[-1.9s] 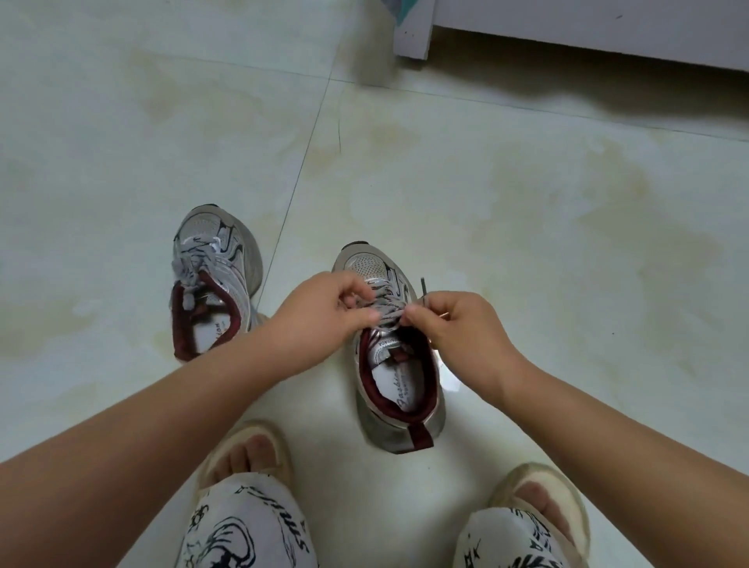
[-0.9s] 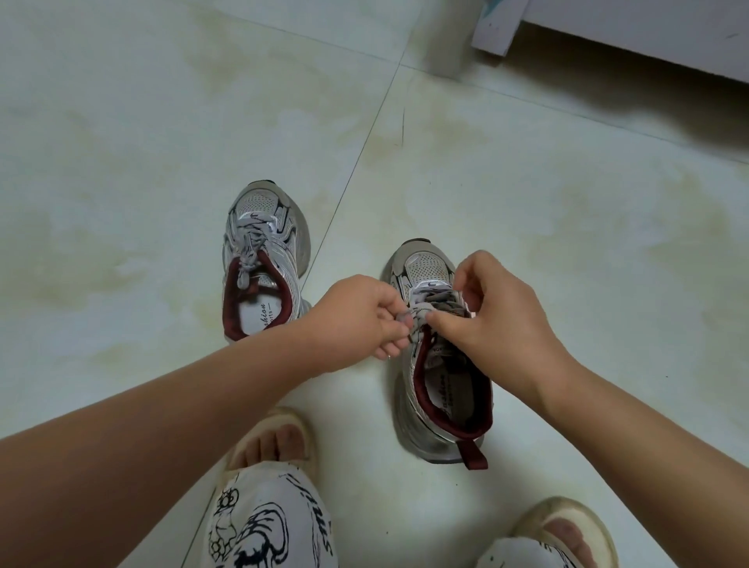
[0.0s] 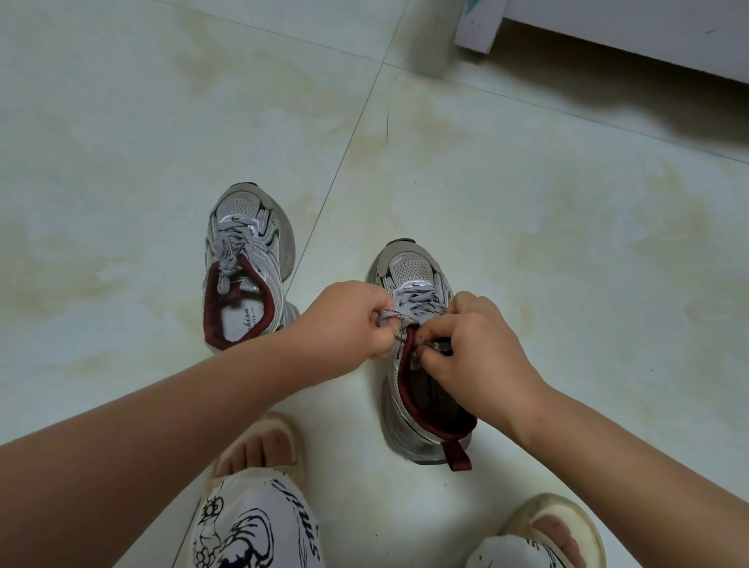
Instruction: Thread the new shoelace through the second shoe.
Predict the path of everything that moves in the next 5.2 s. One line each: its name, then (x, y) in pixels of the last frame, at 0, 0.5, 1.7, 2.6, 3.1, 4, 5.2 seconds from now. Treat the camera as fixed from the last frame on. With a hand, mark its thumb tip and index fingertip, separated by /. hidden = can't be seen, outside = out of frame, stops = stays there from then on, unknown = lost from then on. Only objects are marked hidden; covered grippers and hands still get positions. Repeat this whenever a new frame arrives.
grey patterned shoelace: (415, 306) (420, 306) (426, 329) stops
left hand: (394, 322)/(383, 337) (413, 316)/(390, 323) (397, 355)/(400, 342) (400, 289)/(408, 296) (398, 304)/(411, 302) (405, 307)/(410, 303) (402, 306)/(404, 303)
right hand: (418, 339)/(406, 338) (409, 341)/(404, 340) (468, 345)/(489, 349) (430, 294)/(424, 303) (439, 300)/(437, 315) (436, 289)/(440, 297) (422, 308)/(433, 305)

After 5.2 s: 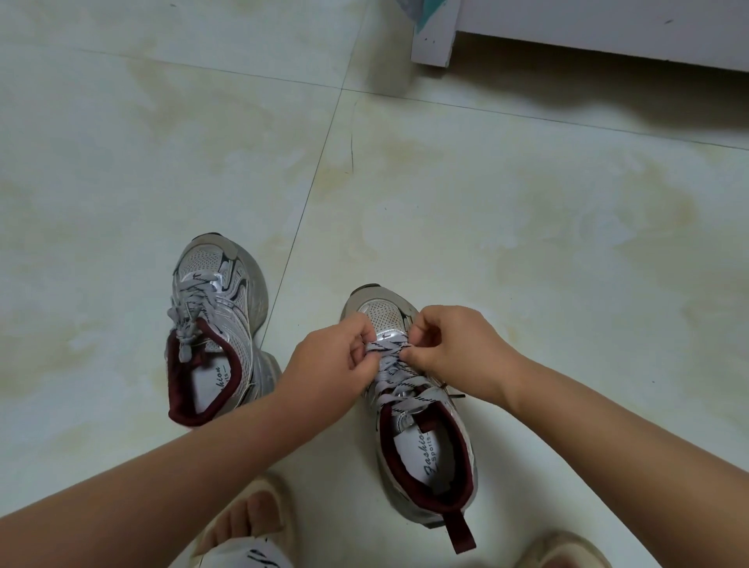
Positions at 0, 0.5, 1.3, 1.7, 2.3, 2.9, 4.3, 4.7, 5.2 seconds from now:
grey patterned shoelace: (397, 376) (401, 374) (395, 375) (404, 374) (395, 378) (406, 376) (414, 376) (416, 382) (413, 385)
left hand: (377, 350)/(374, 351) (371, 343)/(372, 357) (373, 348)/(377, 348) (371, 355)/(378, 350) (376, 339)/(376, 351) (380, 341)/(386, 348) (406, 342)/(405, 343) (402, 348)/(388, 347) (387, 350)/(384, 366)
right hand: (396, 351)/(407, 347) (417, 356)/(419, 360) (399, 347)/(404, 343) (426, 357)/(436, 369) (410, 343)/(399, 346) (405, 344)/(417, 359) (419, 348)/(424, 351) (415, 353)/(421, 358) (422, 350)/(427, 360)

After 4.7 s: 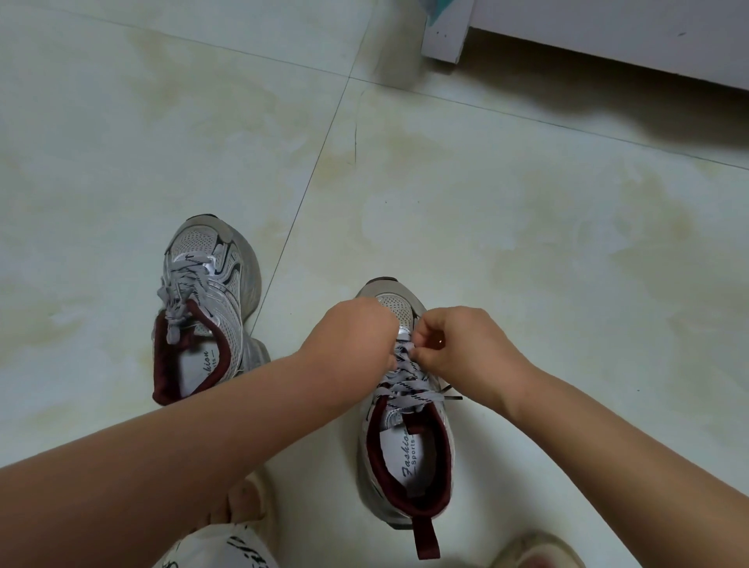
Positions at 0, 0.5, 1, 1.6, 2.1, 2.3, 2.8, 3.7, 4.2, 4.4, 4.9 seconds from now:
grey patterned shoelace: (407, 377) (404, 380) (397, 381) (392, 383) (397, 379) (398, 377) (410, 382) (402, 379) (402, 384) (404, 382) (409, 382)
left hand: (395, 343)/(381, 341) (380, 343)/(376, 360) (366, 350)/(366, 365) (373, 368)/(365, 384) (368, 366)/(361, 387) (375, 358)/(374, 366) (414, 353)/(396, 337) (380, 379)/(380, 386) (407, 381)/(396, 375) (403, 382)/(390, 385) (411, 380)/(398, 378)
right hand: (408, 348)/(414, 354) (415, 346)/(420, 356) (417, 348)/(417, 357) (412, 346)/(416, 355) (426, 342)/(420, 358) (414, 340)/(412, 355) (410, 356)/(421, 370) (431, 348)/(430, 351) (410, 358)/(411, 370) (434, 328)/(438, 336) (416, 354)/(419, 363)

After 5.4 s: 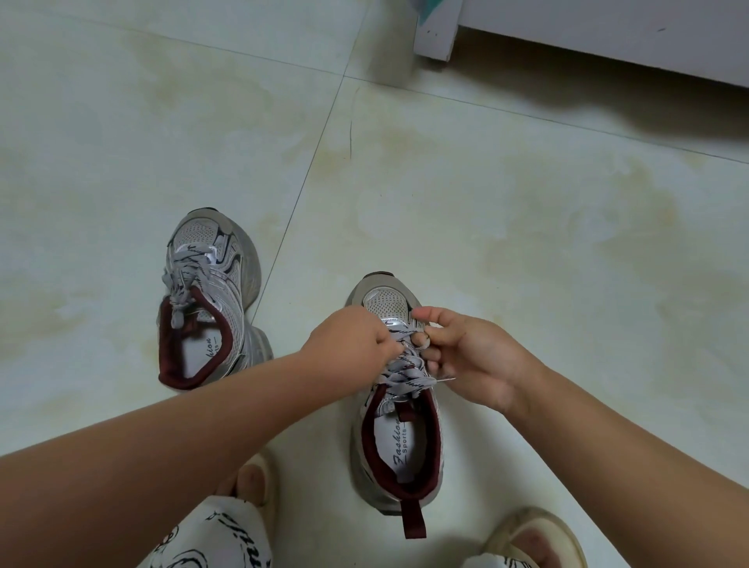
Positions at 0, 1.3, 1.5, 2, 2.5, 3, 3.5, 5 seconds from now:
grey patterned shoelace: (405, 362) (400, 369) (397, 368) (392, 369) (387, 370) (390, 371) (392, 367) (389, 374)
left hand: (400, 342)/(373, 361) (396, 370)/(388, 365) (399, 363)/(395, 366) (379, 360)/(377, 372) (380, 356)/(371, 362) (394, 361)/(372, 343) (386, 359)/(368, 355) (363, 345)/(363, 358)
right hand: (419, 336)/(410, 316) (411, 348)/(411, 354) (408, 343)/(410, 351) (399, 345)/(414, 356) (404, 357)/(405, 365) (387, 349)/(401, 360) (396, 351)/(412, 357) (399, 356)/(413, 370)

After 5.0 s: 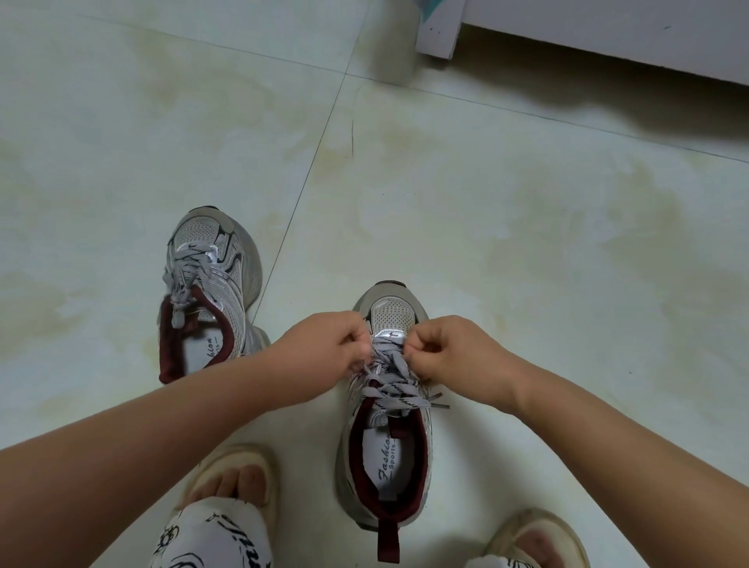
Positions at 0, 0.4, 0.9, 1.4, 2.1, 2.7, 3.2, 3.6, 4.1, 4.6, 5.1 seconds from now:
left hand: (366, 345)/(366, 358) (364, 360)/(365, 370) (379, 362)/(379, 362) (372, 359)/(384, 362) (372, 336)/(370, 336) (373, 375)/(381, 371) (372, 383)/(381, 379) (368, 334)/(367, 336) (376, 375)/(378, 368) (376, 350)/(377, 344) (392, 351)/(377, 359)
right hand: (402, 357)/(416, 370) (421, 357)/(428, 365) (398, 368)/(410, 374) (408, 366)/(426, 375) (385, 365)/(411, 378) (391, 363)/(414, 375) (406, 367)/(415, 372) (389, 363)/(407, 376) (403, 367)/(408, 381) stops

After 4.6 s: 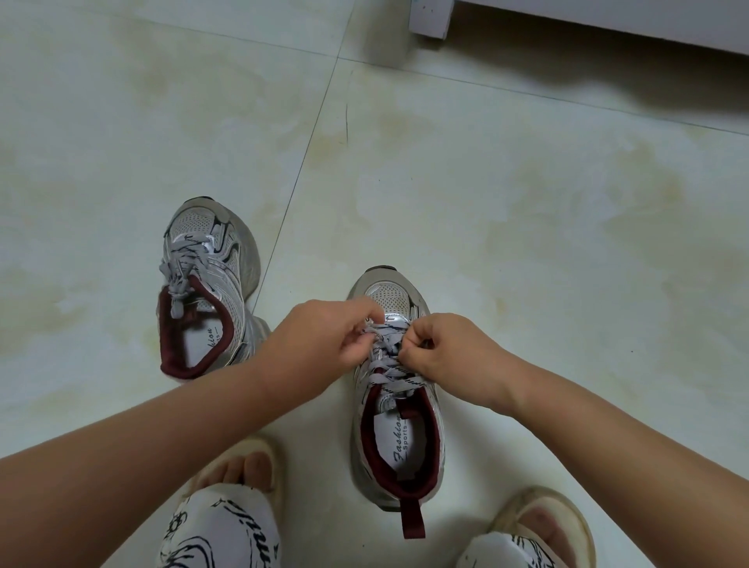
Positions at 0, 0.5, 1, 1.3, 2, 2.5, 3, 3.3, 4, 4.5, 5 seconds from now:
grey sneaker with maroon lining: (394, 385) (395, 385) (394, 387) (393, 385) (387, 390) (386, 391) (384, 393) (382, 398) (380, 395) (381, 402) (389, 411)
grey patterned shoelace: (389, 356) (389, 357) (388, 359) (385, 360) (377, 365) (378, 366) (375, 365) (374, 366) (379, 361) (380, 369) (388, 377)
left hand: (376, 334)/(376, 329) (391, 335)/(377, 343) (366, 337)/(368, 339) (368, 339)/(363, 342) (350, 349)/(365, 352) (351, 355)/(362, 361) (353, 364)/(367, 358) (357, 363)/(353, 362) (343, 350)/(354, 342) (372, 369)/(357, 365) (382, 381)/(365, 368)
right hand: (400, 351)/(411, 364) (405, 352)/(412, 368) (393, 338)/(400, 346) (387, 325)/(389, 329) (392, 363)/(400, 363) (391, 354)/(384, 356) (386, 337)/(385, 345) (379, 342)/(391, 353) (402, 359)/(411, 366) (399, 359)/(408, 364) (400, 355)/(417, 368)

